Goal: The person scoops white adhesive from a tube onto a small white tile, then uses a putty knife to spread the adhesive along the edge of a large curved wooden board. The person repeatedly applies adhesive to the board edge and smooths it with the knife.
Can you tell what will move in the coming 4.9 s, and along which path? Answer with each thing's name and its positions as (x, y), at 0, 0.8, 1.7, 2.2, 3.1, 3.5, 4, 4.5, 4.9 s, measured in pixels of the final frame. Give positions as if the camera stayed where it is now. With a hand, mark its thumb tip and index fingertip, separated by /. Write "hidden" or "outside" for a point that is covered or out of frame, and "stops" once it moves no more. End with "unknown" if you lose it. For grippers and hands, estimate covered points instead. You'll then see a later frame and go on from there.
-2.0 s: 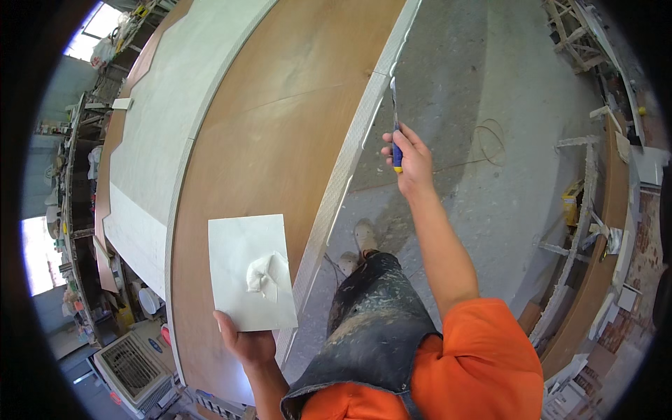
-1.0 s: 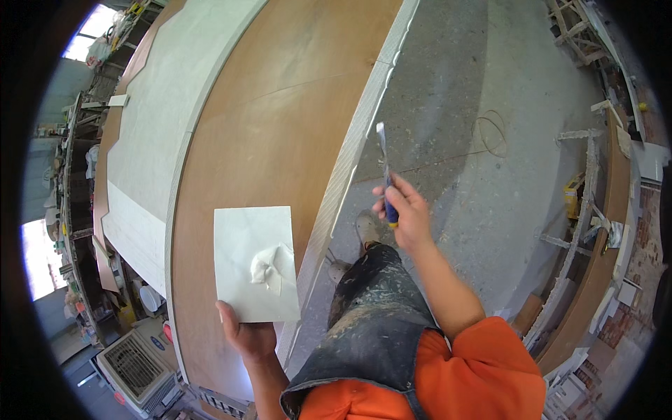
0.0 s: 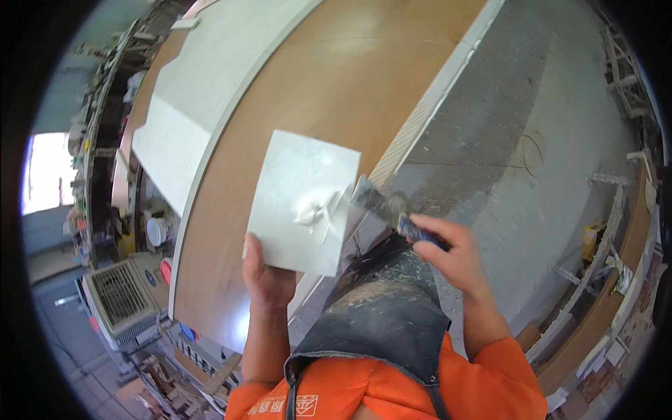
white tile with adhesive: (303, 203) (253, 269) (241, 290) (233, 314) (235, 327) (222, 328) stops
blue-handled putty knife: (399, 218) (416, 223) (401, 237) (359, 258) (280, 362) (290, 368) (329, 310) (332, 312) (308, 338)
left hand: (244, 237)/(272, 209) (211, 295)/(230, 270) (204, 315)/(222, 292) (199, 332)/(215, 313) (204, 339)/(220, 321) (194, 337)/(209, 321) (191, 339)/(206, 327) stops
right hand: (418, 239)/(415, 212) (417, 235)/(416, 217) (396, 247)/(402, 232) (355, 268)/(361, 250) (296, 380)/(291, 368) (299, 383)/(301, 371) (326, 318)/(332, 303) (326, 323)/(337, 311) (305, 346)/(312, 331)

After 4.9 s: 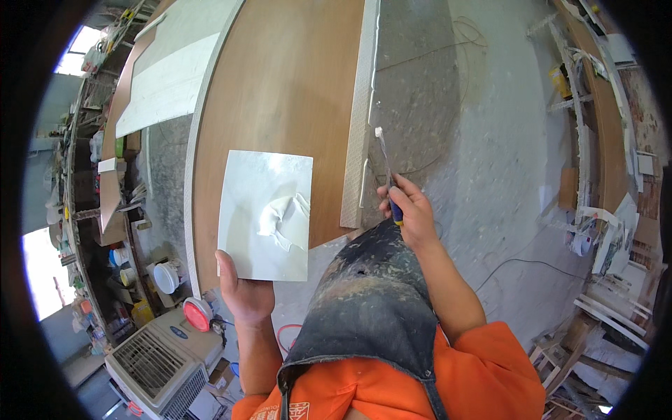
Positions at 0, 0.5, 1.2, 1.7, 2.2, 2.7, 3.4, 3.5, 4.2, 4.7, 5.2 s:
white tile with adhesive: (266, 216) (261, 227) (289, 210) (268, 204) (259, 219) (278, 218) (402, 94) (440, 88) outside outside outside
blue-handled putty knife: (390, 181) (373, 187) (373, 232) (399, 245) (375, 240) (403, 243) (503, 212) (522, 205) (534, 0) outside outside
left hand: (214, 252)/(238, 223) (211, 262)/(232, 231) (240, 244)/(262, 212) (214, 234)/(240, 205) (206, 233)/(232, 213) (219, 234)/(247, 211) (336, 133)/(367, 105) (372, 104)/(398, 87) outside outside (322, 12)/(321, 12)
right hand: (394, 188)/(389, 173) (371, 199)/(375, 182) (400, 258)/(395, 230) (411, 258)/(405, 241) (376, 256)/(379, 239) (403, 263)/(409, 246) (503, 232)/(496, 207) (520, 190)/(508, 167) (540, 23)/(532, 11) outside outside

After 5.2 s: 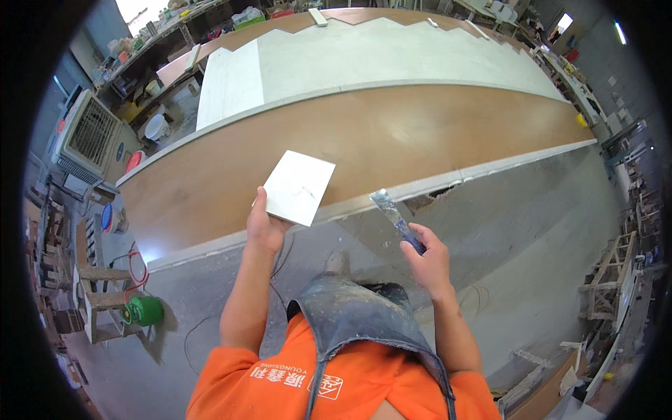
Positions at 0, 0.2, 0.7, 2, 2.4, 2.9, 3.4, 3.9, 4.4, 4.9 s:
white tile with adhesive: (297, 188) (289, 170) (281, 153) stops
blue-handled putty knife: (398, 222) (379, 187) (325, 152) (333, 154) stops
long stone edge strip: (320, 215) (320, 215) (320, 215) (336, 226) (332, 226) (296, 240) (289, 248) (380, 202) stops
long stone edge strip: (514, 162) (514, 162) (514, 162) (514, 162) (514, 162) (514, 162) (514, 162) (514, 162) (514, 162) (536, 143)
left hand: (259, 188)/(281, 182) (256, 168)/(274, 166) (266, 219)/(260, 206) (224, 263)/(231, 267) (214, 256)/(226, 258) (231, 254)/(240, 254) (231, 252)/(242, 250) (266, 265)/(280, 268) (475, 178)/(468, 161) (507, 167)/(500, 151)
right hand: (403, 244)/(408, 232) (387, 206)/(395, 203) (338, 164)/(344, 155) (404, 200)/(399, 207) (406, 200)/(402, 206) (425, 209)/(415, 211) (428, 206)/(420, 208) (427, 219)/(417, 222) (520, 229)/(514, 229) (537, 198)/(532, 198)

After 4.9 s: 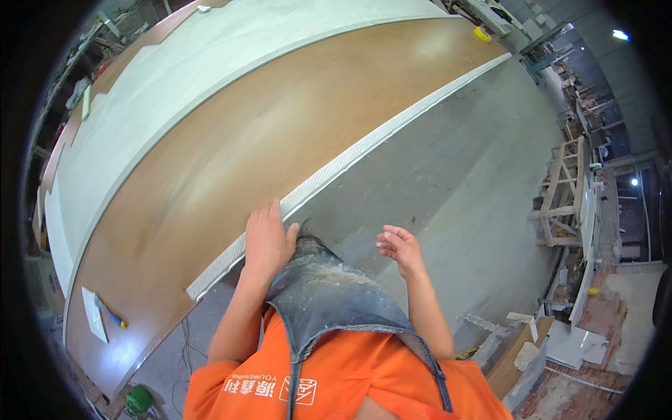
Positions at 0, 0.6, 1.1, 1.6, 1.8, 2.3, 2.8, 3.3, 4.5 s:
long stone edge strip: (336, 168) (372, 136) (335, 181) (290, 222) (280, 224) (281, 225) (267, 234) (301, 212) (462, 91)
left hand: (291, 226)/(275, 203) (291, 228)/(283, 218) (284, 251)/(280, 255) (228, 257)/(235, 255) (222, 255)/(230, 252) (228, 254)/(234, 247) (208, 275)/(215, 266) (225, 288)/(224, 276) (444, 75)/(432, 71)
right hand: (387, 234)/(385, 228) (425, 138)/(420, 144) (422, 129)/(412, 137) (421, 118)/(414, 129) (416, 117)/(409, 127) (421, 114)/(412, 122) (421, 112)/(411, 123) (422, 119)/(410, 134) (482, 138)/(477, 141)

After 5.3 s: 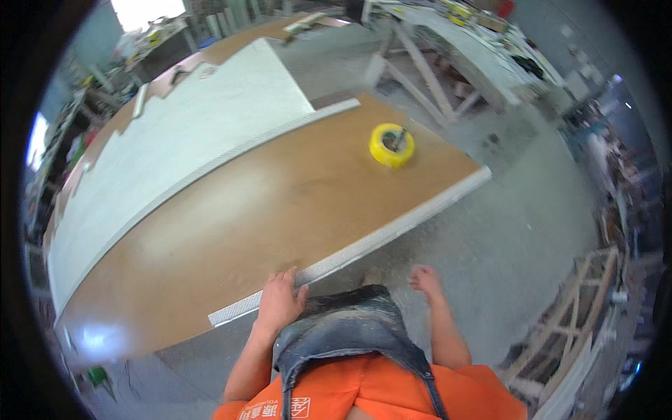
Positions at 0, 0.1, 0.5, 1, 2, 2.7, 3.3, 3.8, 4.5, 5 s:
short stone edge strip: (362, 248) (362, 245) (358, 267) (309, 287) (274, 305) (245, 321) (241, 339) stops
left hand: (303, 290)/(294, 270) (300, 286)/(291, 272) (312, 298)/(306, 296) (248, 305)/(255, 302) (241, 295)/(251, 295) (222, 304)/(233, 299) (318, 345)/(322, 345) (372, 381)/(377, 376) outside outside
right hand: (415, 269)/(413, 269) (424, 250)/(422, 251) (433, 214)/(426, 223) (425, 199)/(419, 205) (427, 192)/(419, 197) (413, 202)/(403, 206) (310, 246)/(309, 251) (293, 342)/(291, 338) outside outside

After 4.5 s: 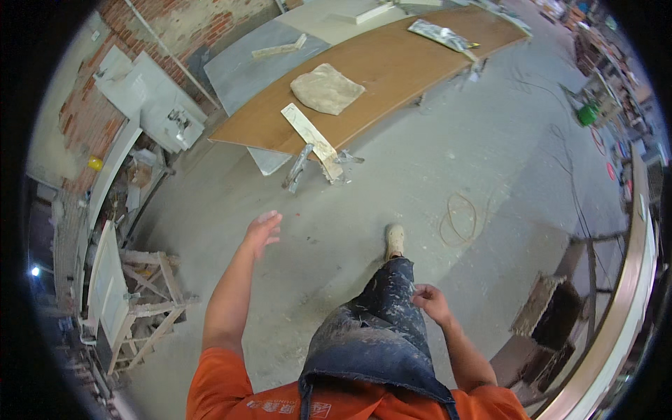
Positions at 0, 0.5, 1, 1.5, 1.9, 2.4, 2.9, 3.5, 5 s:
metal spring clamp: (298, 168) (300, 174) (276, 230) (346, 169) (430, 224) (424, 351) (436, 324) (374, 401) (496, 407)
metal spring clamp: (348, 162) (351, 162) (365, 159) (383, 156) (448, 222) (426, 372) (437, 335) (366, 411) outside
white L-shaped stone bracket: (312, 140) (312, 140) (312, 140) (312, 140) (305, 145) (353, 165) (545, 226) outside outside
left hand: (279, 218)/(276, 216) (301, 202)/(296, 202) (282, 263)/(280, 270) (358, 191)/(355, 198) (320, 151)/(302, 158) (353, 145)/(346, 151) (509, 220)/(512, 218) (450, 408)/(465, 405) (438, 403)/(439, 394)
right hand: (412, 297)/(414, 289) (369, 187)/(359, 170) (363, 185)/(352, 178) (379, 201)/(376, 194) (418, 252)/(411, 240) (400, 350)/(403, 340) (415, 306)/(419, 310) (361, 382)/(364, 382) (472, 412)/(486, 415)

